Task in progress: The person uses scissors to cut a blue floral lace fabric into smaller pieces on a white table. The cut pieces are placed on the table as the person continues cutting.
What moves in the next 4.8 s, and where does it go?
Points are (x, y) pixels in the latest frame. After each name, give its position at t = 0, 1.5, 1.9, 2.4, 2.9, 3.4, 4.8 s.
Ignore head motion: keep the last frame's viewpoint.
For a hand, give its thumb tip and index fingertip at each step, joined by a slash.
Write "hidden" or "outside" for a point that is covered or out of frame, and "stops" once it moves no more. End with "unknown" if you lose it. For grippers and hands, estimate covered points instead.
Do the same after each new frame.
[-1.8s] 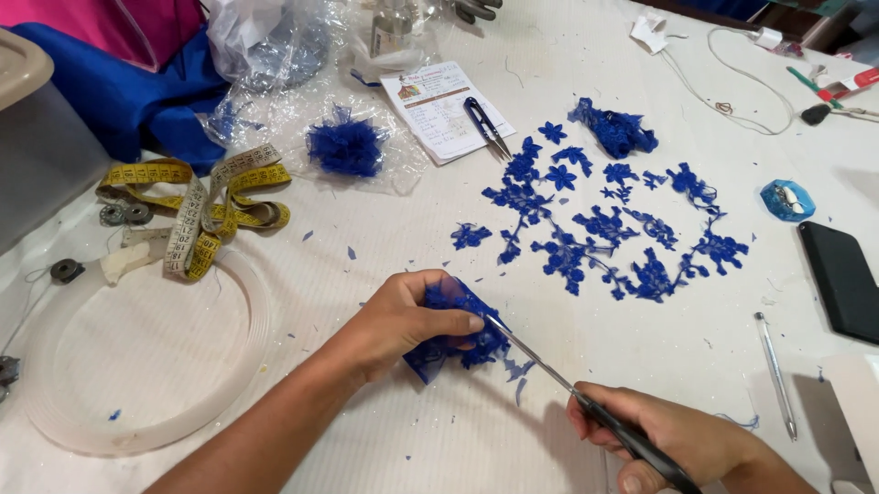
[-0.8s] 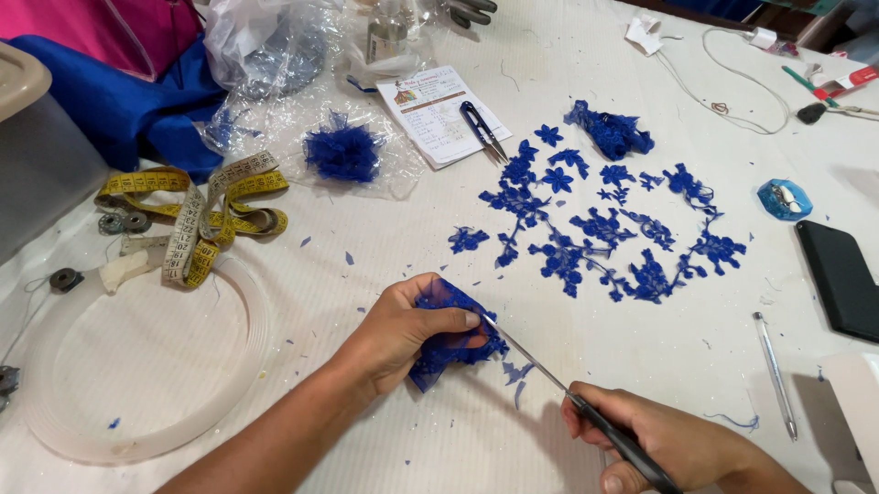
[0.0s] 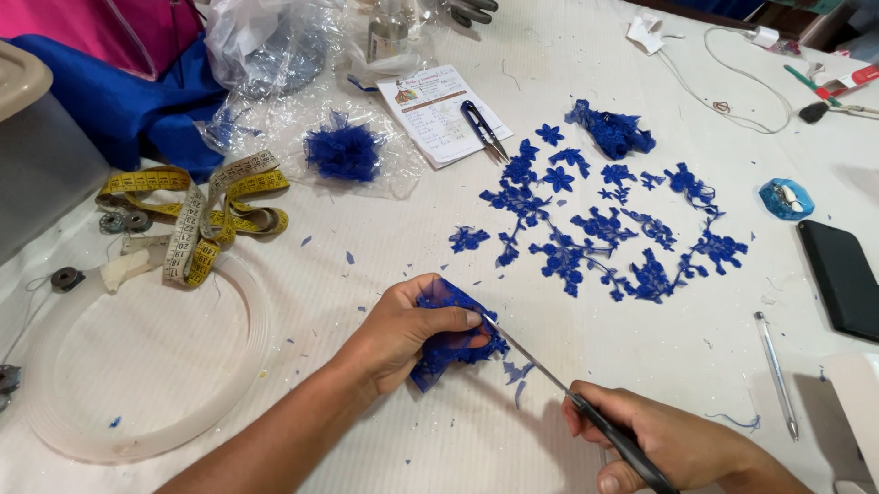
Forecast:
black-handled scissors: (577, 399) (511, 253) (480, 245) (550, 244) (553, 383) (550, 381) (545, 379)
left hand: (481, 317)/(456, 310) (494, 347)/(478, 319) (478, 342)/(466, 326) (478, 309)/(471, 309) (463, 295)/(458, 290) (466, 296)/(467, 294) (466, 297)/(466, 293)
right hand: (598, 466)/(553, 417) (488, 321)/(497, 287) (481, 331)/(474, 287) (511, 326)/(529, 279) (529, 465)/(564, 411) (525, 456)/(555, 402) (523, 451)/(551, 404)

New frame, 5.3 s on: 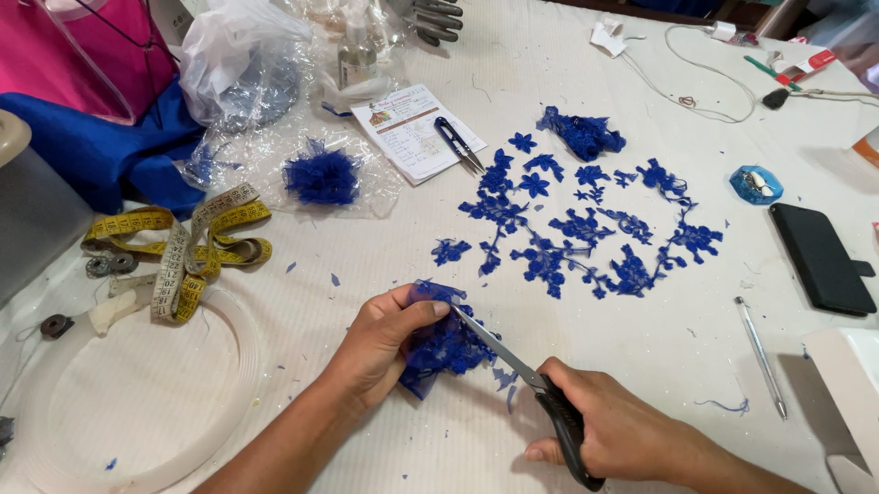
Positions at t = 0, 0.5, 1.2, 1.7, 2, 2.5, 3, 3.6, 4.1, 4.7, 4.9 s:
black-handled scissors: (534, 380) (549, 288) (490, 250) (551, 377) (539, 387) (529, 386) (530, 387) (539, 387) (546, 396) (531, 399) (529, 399)
blue floral lace piece: (442, 343) (460, 350) (462, 356) (445, 338) (452, 340) (450, 341) (450, 341) (447, 343) (442, 359) (453, 370) (453, 374)
left hand: (448, 307)/(447, 302) (475, 334)/(468, 334) (472, 335)/(472, 347) (443, 301)/(445, 297) (448, 303)/(451, 298) (449, 304)/(452, 302) (449, 306)/(449, 303) (450, 311)/(454, 308) (455, 338)/(464, 339) (466, 359)/(474, 359) (470, 362)/(476, 360)
right hand: (518, 458)/(547, 409) (522, 349)/(525, 324) (460, 311)/(476, 284) (530, 461)/(543, 403) (548, 462)/(534, 427) (527, 460)/(524, 426) (533, 461)/(523, 425) (566, 455)/(527, 422) (579, 464)/(536, 430) (553, 479)/(532, 438) (553, 484)/(533, 438)

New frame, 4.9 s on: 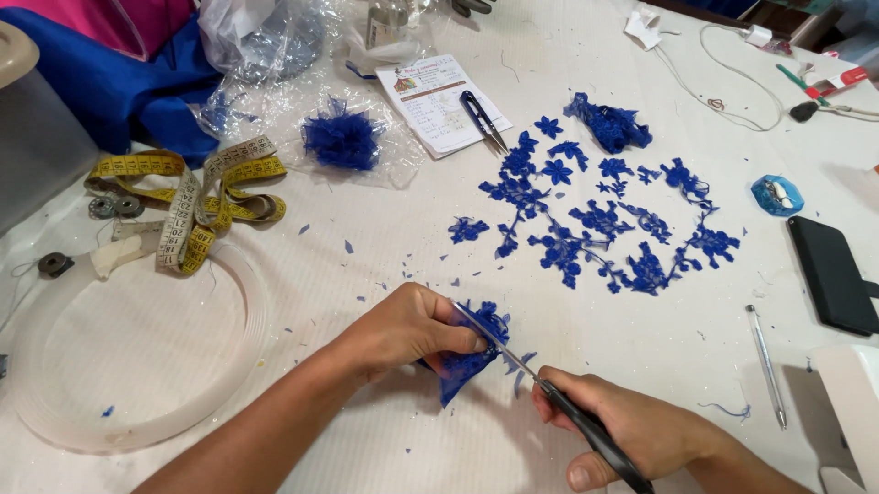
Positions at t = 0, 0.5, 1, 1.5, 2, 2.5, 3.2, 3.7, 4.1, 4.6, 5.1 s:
black-handled scissors: (544, 386) (541, 385) (541, 385) (544, 379) (553, 370) (548, 375) (544, 373) (546, 376) stops
blue floral lace piece: (466, 354) (469, 358) (469, 357) (467, 354) (469, 331) (469, 338) (467, 339) (468, 339) (473, 343) stops
left hand: (485, 343)/(490, 342) (489, 346)/(495, 345) (489, 347)/(491, 347) (488, 349)/(494, 336) (491, 330)/(495, 318) (490, 325)/(495, 324) (490, 326)/(494, 326) (489, 328)/(494, 329) (492, 338)/(500, 338) stops
right hand: (568, 472)/(541, 425) (558, 472)/(535, 423) (561, 469)/(538, 422) (563, 459)/(538, 419) (568, 444)/(542, 411) (574, 450)/(537, 416) (567, 452)/(535, 414) (572, 447)/(536, 415) (581, 451)/(532, 417) (573, 461)/(533, 418) (572, 457)/(536, 419)

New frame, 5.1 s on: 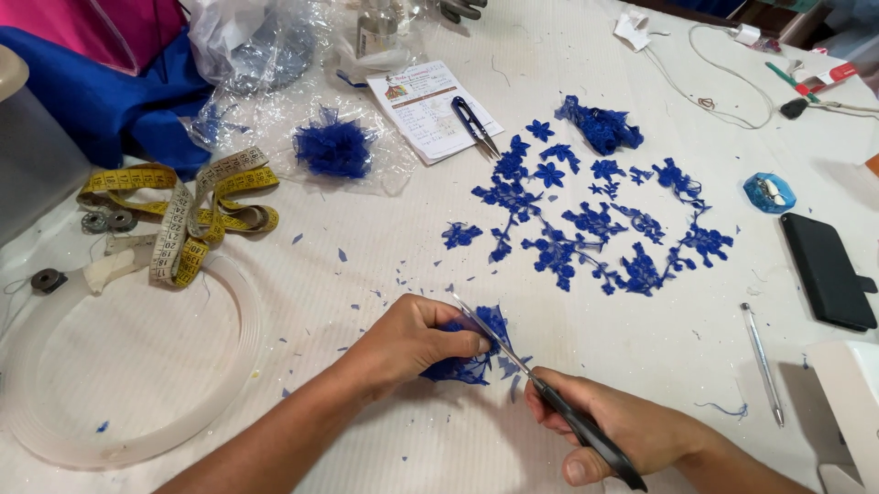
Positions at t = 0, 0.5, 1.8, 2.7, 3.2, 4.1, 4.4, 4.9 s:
blue floral lace piece: (470, 350) (475, 353) (484, 360) stops
right hand: (566, 461)/(532, 423) (563, 461)/(522, 417) (557, 462)/(522, 420) (547, 457)/(516, 414) (554, 456)/(521, 417) (555, 453)/(518, 414) (551, 453)/(513, 412) (549, 452)/(522, 417)

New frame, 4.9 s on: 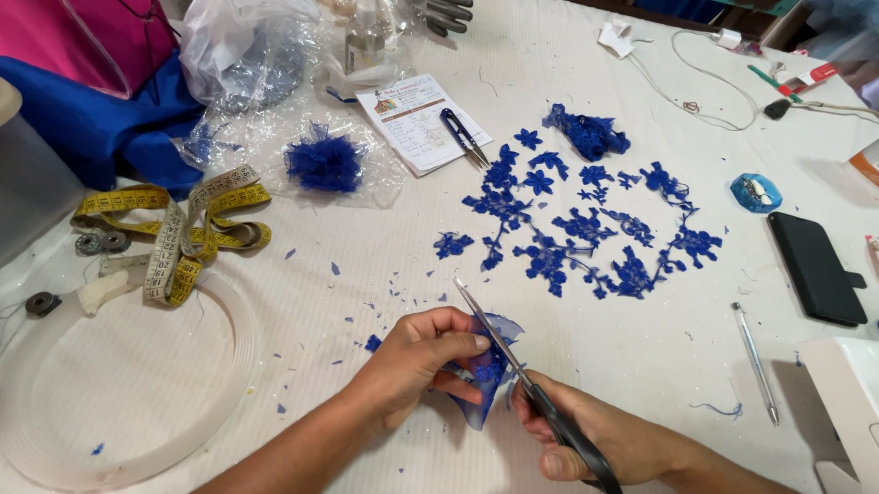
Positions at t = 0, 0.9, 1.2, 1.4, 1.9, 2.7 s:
blue floral lace piece: (481, 365) (457, 341) (455, 344) (456, 350) (461, 354) (461, 356)
left hand: (488, 341)/(486, 343) (467, 317)/(467, 315) (469, 317)/(469, 316) (475, 322)/(475, 322) (483, 325)/(483, 329) (482, 325)/(483, 333)
right hand: (541, 458)/(516, 424) (549, 444)/(525, 417) (555, 452)/(512, 423) (548, 454)/(510, 425) (528, 457)/(505, 420) (517, 458)/(506, 420)

